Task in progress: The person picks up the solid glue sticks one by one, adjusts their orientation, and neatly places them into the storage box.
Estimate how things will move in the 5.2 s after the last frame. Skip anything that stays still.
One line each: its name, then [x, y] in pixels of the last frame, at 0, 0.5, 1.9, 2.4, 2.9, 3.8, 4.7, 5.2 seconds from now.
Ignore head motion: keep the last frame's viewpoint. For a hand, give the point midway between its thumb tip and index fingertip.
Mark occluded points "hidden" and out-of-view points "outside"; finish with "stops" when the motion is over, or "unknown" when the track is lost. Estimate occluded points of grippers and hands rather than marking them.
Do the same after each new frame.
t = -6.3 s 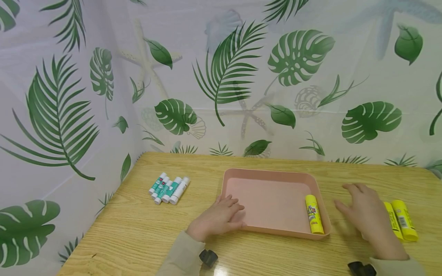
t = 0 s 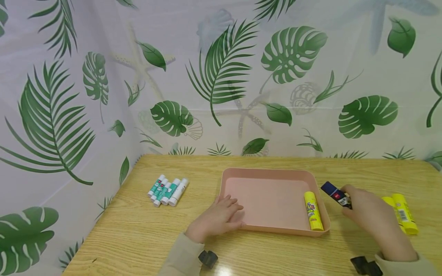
dark blue glue stick with white base: [339, 197] [332, 197] [321, 198] [312, 197] [301, 194] [298, 195] [292, 202] [292, 206]
right hand: [339, 196] [332, 196] [320, 196] [313, 195] [303, 191] [299, 194] [294, 201] [296, 205]

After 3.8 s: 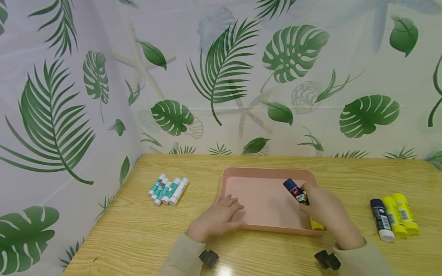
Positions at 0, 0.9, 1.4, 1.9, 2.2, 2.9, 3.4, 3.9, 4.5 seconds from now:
dark blue glue stick with white base: [299, 195] [293, 201] [293, 205] [293, 208] [293, 208] [292, 208] [291, 209] stops
right hand: [300, 194] [295, 201] [296, 205] [296, 207] [296, 207] [291, 205] [290, 204] stops

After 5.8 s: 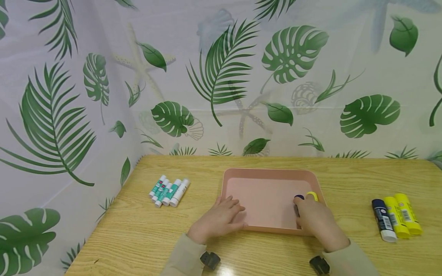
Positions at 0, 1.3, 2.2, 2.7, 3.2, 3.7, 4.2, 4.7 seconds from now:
right hand: [297, 206] [300, 209] [296, 200] [289, 192] [287, 191] [286, 191] [283, 188] [282, 187]

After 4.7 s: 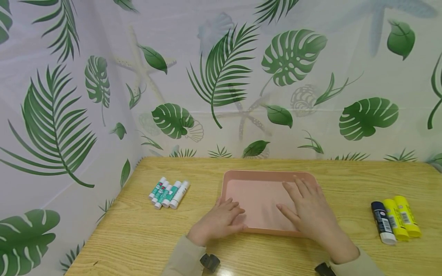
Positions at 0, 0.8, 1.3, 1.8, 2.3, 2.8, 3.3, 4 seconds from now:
right hand: [282, 189] [285, 192] [293, 191] [306, 189] [322, 189] [333, 186] [338, 184] [351, 187]

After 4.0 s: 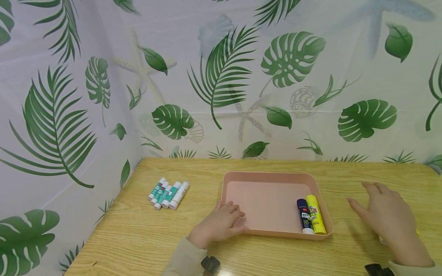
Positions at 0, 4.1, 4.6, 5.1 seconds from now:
dark blue glue stick with white base: hidden [357, 225] [357, 225] [354, 216]
right hand: [350, 188] [347, 216] [346, 217] unknown

